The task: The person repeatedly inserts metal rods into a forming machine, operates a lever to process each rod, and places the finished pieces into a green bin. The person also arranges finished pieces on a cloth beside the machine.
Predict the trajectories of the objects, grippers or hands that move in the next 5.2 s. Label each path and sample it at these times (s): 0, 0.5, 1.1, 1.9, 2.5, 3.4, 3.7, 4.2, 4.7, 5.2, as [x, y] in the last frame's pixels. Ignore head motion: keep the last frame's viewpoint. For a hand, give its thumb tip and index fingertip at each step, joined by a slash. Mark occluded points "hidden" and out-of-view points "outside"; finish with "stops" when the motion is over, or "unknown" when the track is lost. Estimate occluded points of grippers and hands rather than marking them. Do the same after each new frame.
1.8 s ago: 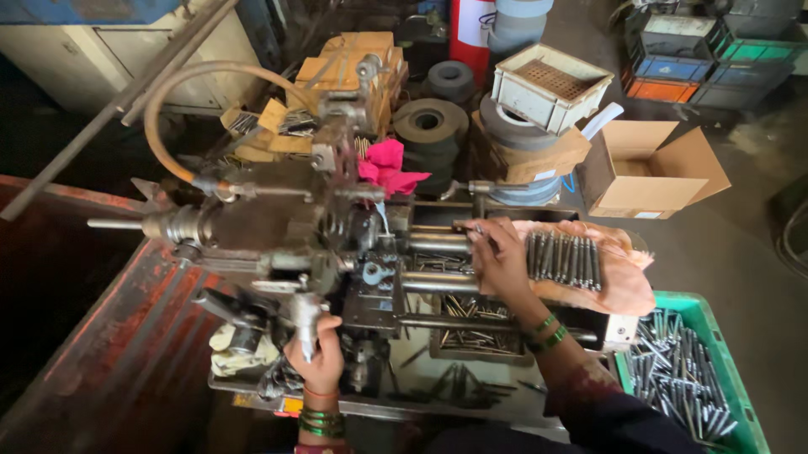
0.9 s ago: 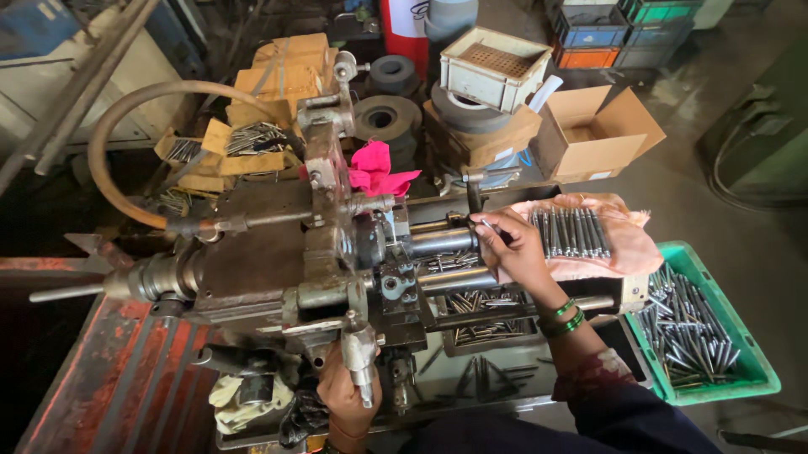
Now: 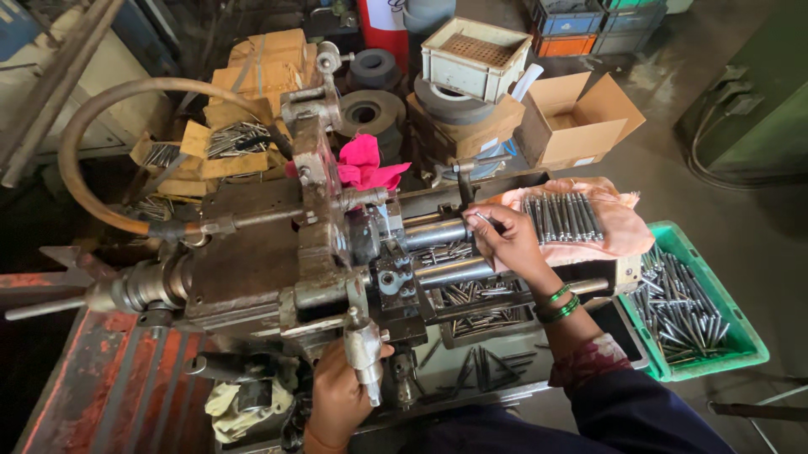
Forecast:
right hand: [472, 221]/[466, 217] [470, 223]/[466, 218] [470, 223]/[465, 219] [469, 228]/[458, 219] [470, 227]/[459, 220] [468, 226]/[460, 219] [467, 226]/[459, 219] [466, 226]/[459, 219] [472, 215]/[468, 201] [473, 212]/[470, 197]

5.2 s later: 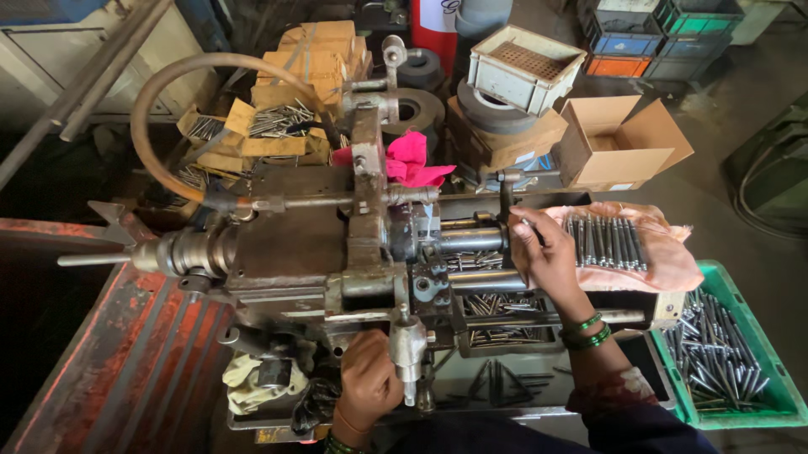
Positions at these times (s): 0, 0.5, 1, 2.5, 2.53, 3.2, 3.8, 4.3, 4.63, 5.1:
steel rod: [530, 230] [484, 243] [437, 236] [434, 239] [433, 239] [423, 233] stops
left hand: [399, 348]/[403, 351] [396, 355]/[399, 355] [402, 350]/[401, 353] [411, 364]/[404, 351] [412, 364]/[404, 351] [405, 356]/[392, 357] [396, 349]/[410, 334] [397, 351]/[407, 339] [397, 352]/[406, 339] [408, 357]/[407, 347]
right hand: [516, 227]/[515, 211] [468, 246]/[468, 240] [432, 236]/[439, 241] [457, 243]/[443, 233] [458, 243]/[444, 232] [456, 262]/[435, 232] [454, 272]/[438, 240] stops

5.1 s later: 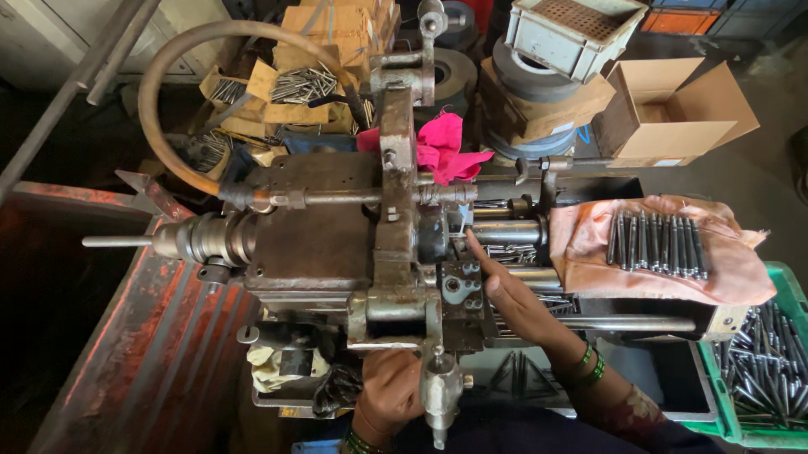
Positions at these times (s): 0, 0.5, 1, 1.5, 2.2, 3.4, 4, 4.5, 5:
steel rod: hidden hidden hidden [614, 239] [562, 228] [521, 227] [526, 233] stops
left hand: [437, 367]/[436, 357] [438, 367]/[433, 356] [430, 377]/[428, 362] [432, 375]/[429, 360] [434, 377]/[426, 362] [422, 386]/[441, 374] [420, 372]/[434, 367] stops
right hand: [491, 279]/[473, 239] [493, 277]/[472, 237] [567, 244]/[566, 229] [628, 219]/[649, 214] [558, 225]/[561, 218] [512, 231]/[511, 224] stops

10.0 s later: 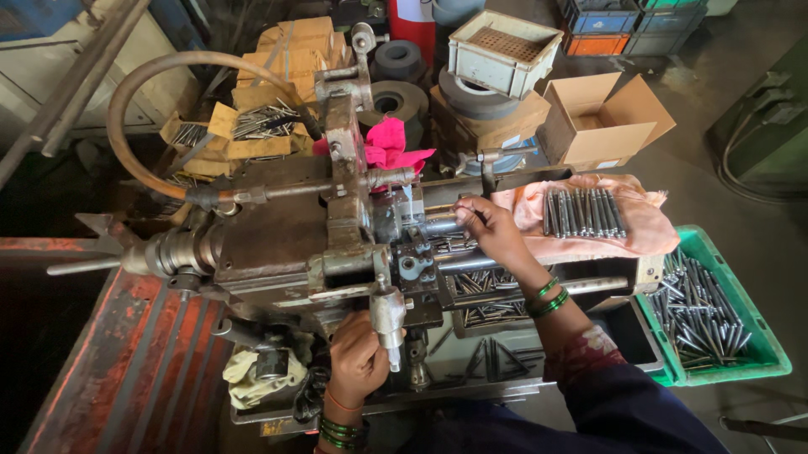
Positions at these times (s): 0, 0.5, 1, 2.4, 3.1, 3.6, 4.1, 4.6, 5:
steel rod: [468, 211] [458, 220] [426, 220] [456, 211] [421, 221] [410, 217] stops
left hand: [392, 331]/[400, 328] [390, 333]/[388, 339] [386, 334]/[388, 337] [384, 336]/[383, 338] [384, 332]/[388, 331] [387, 329]/[381, 336] [388, 330]/[386, 332] [383, 332]/[389, 331] [382, 332]/[380, 340]
right hand: [458, 214]/[454, 210] [447, 222]/[450, 218] [420, 222]/[431, 229] [462, 206]/[463, 209] [444, 214]/[428, 209] [441, 215]/[412, 205] [450, 233]/[420, 211] [455, 237]/[421, 215] [457, 238]/[421, 217]

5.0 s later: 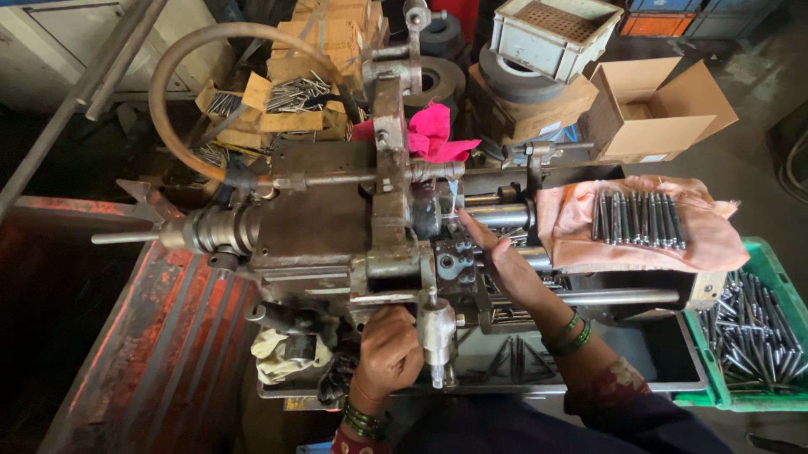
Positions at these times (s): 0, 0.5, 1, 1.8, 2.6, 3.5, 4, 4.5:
machine hand lever: [390, 335] [391, 342] [392, 345] [381, 358] [372, 348] [380, 339] [397, 344] [396, 342]
left hand: [417, 335]/[414, 343] [419, 337]/[419, 345] [422, 340]/[425, 344] [402, 340]/[417, 337] [383, 335]/[401, 328] [382, 308]/[388, 307] [394, 314]/[400, 310] [394, 321]/[395, 311]
right hand: [503, 243]/[462, 215] [500, 247]/[462, 218] [497, 245]/[463, 220] [511, 298]/[501, 276] [626, 349]/[618, 338] [774, 359]/[765, 353] [769, 375]/[756, 369] outside

